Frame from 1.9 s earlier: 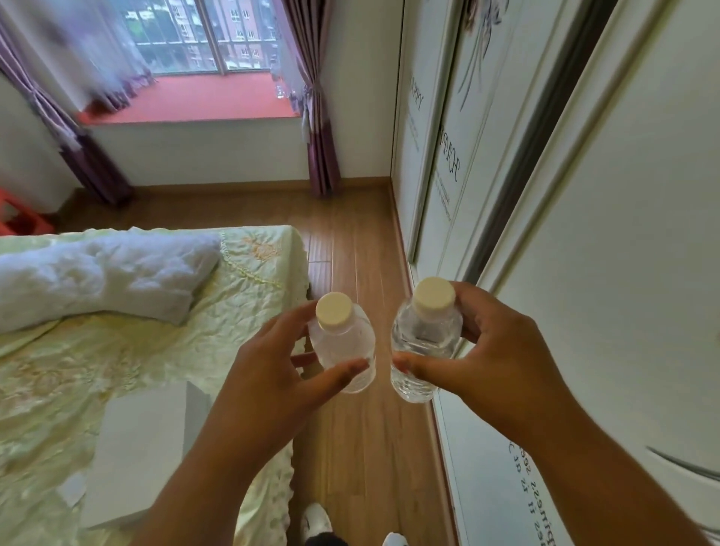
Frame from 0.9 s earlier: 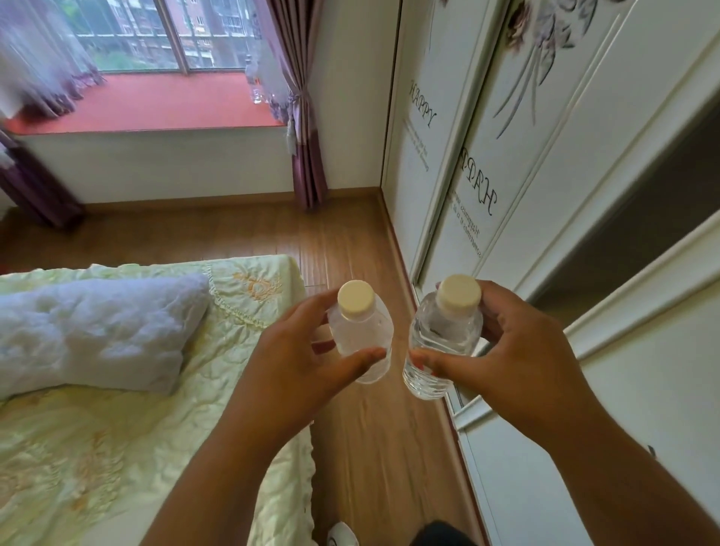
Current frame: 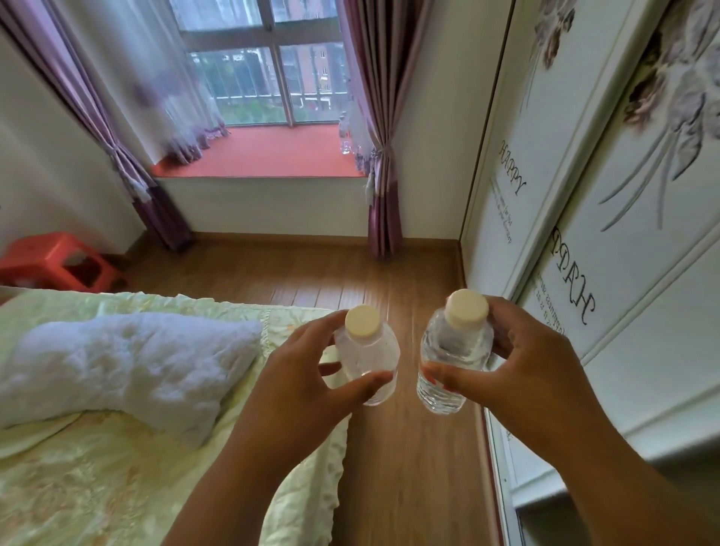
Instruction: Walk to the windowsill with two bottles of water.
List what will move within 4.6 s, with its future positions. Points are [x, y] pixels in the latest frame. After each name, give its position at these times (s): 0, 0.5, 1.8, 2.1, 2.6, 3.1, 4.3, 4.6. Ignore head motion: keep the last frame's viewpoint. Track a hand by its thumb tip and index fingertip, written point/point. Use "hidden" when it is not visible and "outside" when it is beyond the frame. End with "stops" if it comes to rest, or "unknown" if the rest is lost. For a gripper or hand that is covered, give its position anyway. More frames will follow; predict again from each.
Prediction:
frosted plastic water bottle with white cap: [368, 353] [399, 307] [312, 198] [314, 178] [368, 139] [375, 130] [330, 101] [346, 87]
clear ribbed water bottle with white cap: [454, 350] [469, 300] [351, 189] [350, 167] [407, 134] [407, 126] [356, 92] [372, 80]
left hand: [391, 386]/[362, 307] [418, 333]/[394, 274] [317, 206]/[314, 185] [323, 188]/[313, 163] [377, 148]/[365, 127] [381, 137]/[372, 121] [336, 101]/[326, 96] [354, 87]/[340, 82]
right hand: [432, 380]/[451, 305] [450, 321]/[464, 265] [335, 198]/[357, 175] [338, 176]/[354, 152] [394, 141]/[406, 124] [395, 131]/[407, 115] [348, 96]/[356, 84] [364, 84]/[369, 70]

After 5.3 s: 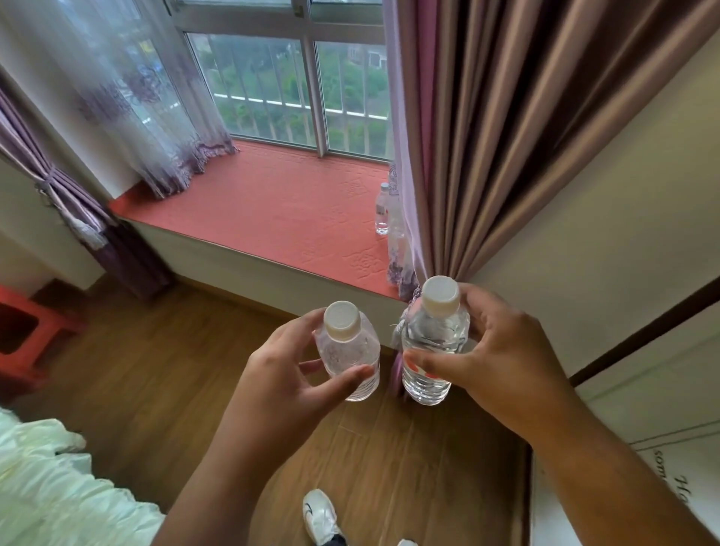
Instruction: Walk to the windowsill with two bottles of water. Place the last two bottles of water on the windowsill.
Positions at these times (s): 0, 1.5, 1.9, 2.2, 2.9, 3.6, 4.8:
frosted plastic water bottle with white cap: [349, 349] [188, 189] [253, 138] [284, 127] [307, 111] [332, 130] [359, 195]
clear ribbed water bottle with white cap: [434, 340] [243, 179] [302, 132] [324, 126] [328, 108] [361, 133] [384, 194]
left hand: [370, 376]/[336, 306] [202, 199]/[186, 169] [266, 149]/[251, 121] [294, 137]/[286, 113] [308, 117]/[314, 100] [334, 136]/[338, 119] [361, 198]/[361, 187]
right hand: [405, 364]/[429, 289] [228, 194]/[243, 162] [288, 147]/[302, 118] [310, 137]/[327, 113] [315, 117]/[334, 97] [348, 137]/[367, 121] [374, 196]/[389, 185]

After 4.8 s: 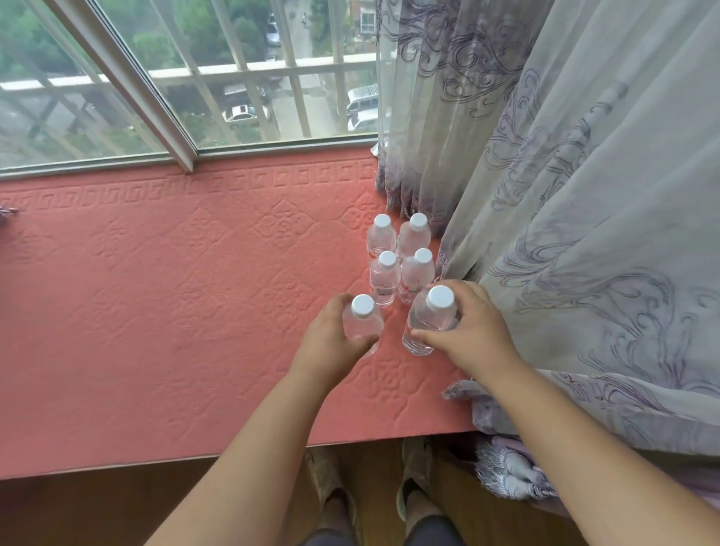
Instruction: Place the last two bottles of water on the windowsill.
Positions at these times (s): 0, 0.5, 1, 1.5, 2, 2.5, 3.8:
frosted plastic water bottle with white cap: [363, 322] [382, 316] [384, 313] stops
clear ribbed water bottle with white cap: [430, 320] [421, 315] [424, 317] [426, 310] [426, 306] [424, 304] [423, 314]
left hand: [376, 335]/[355, 297] [387, 333]/[374, 296] [389, 325]/[375, 294] [399, 326]/[371, 297] [404, 320]/[375, 296] [402, 317]/[374, 294] [399, 317]/[354, 276]
right hand: [412, 336]/[428, 292] [410, 330]/[413, 300] [410, 336]/[429, 294] [410, 318]/[423, 307] [410, 314]/[427, 299] [407, 313]/[421, 301] [402, 306]/[430, 263]

